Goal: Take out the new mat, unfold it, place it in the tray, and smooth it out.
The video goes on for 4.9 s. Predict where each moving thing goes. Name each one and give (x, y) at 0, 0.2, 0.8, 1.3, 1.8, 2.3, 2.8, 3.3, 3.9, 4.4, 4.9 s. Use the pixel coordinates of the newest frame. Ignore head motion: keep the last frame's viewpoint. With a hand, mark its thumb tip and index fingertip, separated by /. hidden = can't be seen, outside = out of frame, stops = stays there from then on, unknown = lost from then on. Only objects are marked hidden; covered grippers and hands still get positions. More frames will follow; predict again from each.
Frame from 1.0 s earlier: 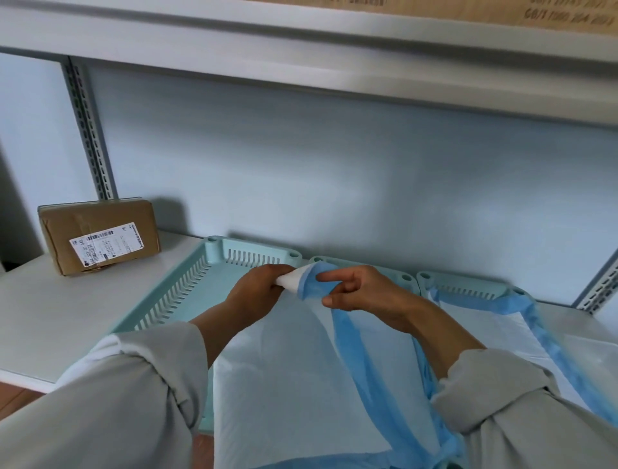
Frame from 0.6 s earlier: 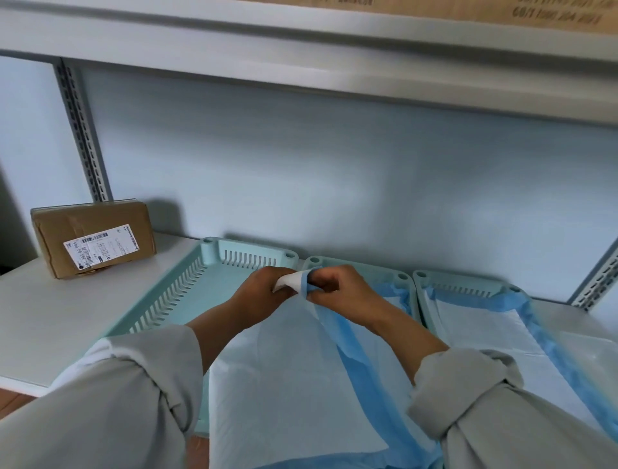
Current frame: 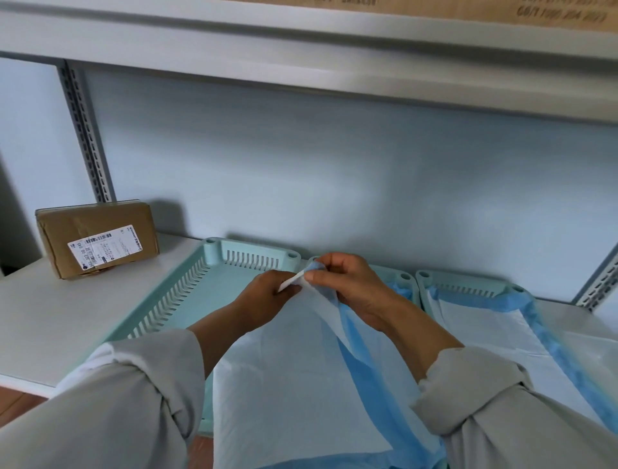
white mat with blue border: (307, 385) (305, 384) (305, 381) (302, 376) (301, 378) (298, 380) (295, 377) (302, 376) (290, 356) (231, 298) (206, 331)
left hand: (299, 284)/(298, 290) (295, 282)/(292, 292) (295, 276)/(283, 292) (269, 278)/(257, 295) (248, 312)/(228, 320) (226, 342)/(227, 343) (230, 347)/(229, 345) (241, 343)/(233, 346) (202, 356)/(219, 306) (170, 294)/(189, 268) (147, 321)/(170, 309)
right hand: (303, 276)/(306, 273) (314, 266)/(316, 264) (322, 236)/(341, 218) (349, 239)/(346, 244) (339, 355)/(357, 341) (352, 362)/(365, 366) (358, 353)/(366, 362) (355, 361)/(375, 359) (349, 338)/(354, 330) (289, 313)/(285, 309) (244, 344)/(270, 299)

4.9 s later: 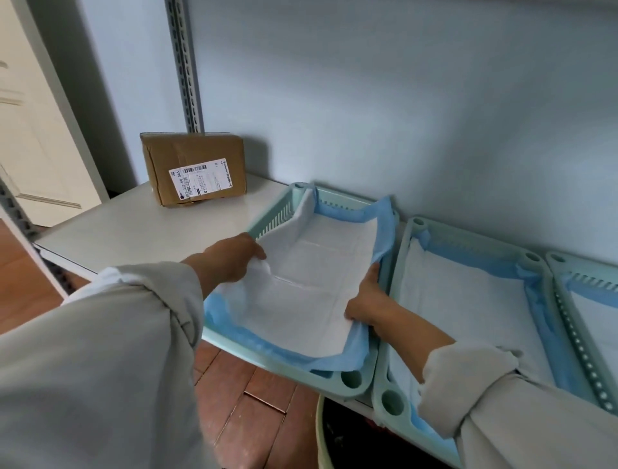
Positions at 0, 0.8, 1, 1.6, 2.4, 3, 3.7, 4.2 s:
white mat with blue border: (304, 280) (306, 285) (307, 285) (316, 302) (318, 293) (312, 288) (302, 274) (306, 273)
left hand: (247, 260)/(267, 251) (266, 338)/(273, 272) (271, 342)/(274, 274) (306, 255)/(299, 239) (317, 244)/(302, 215) (316, 286)/(303, 248) (329, 354)/(333, 313) (390, 354)/(372, 338)
right hand: (346, 303)/(375, 259) (339, 360)/(336, 354) (348, 352)/(341, 348) (315, 289)/(317, 268) (322, 243)/(354, 227) (324, 289)/(342, 263) (336, 335)/(338, 327) (423, 458)/(413, 414)

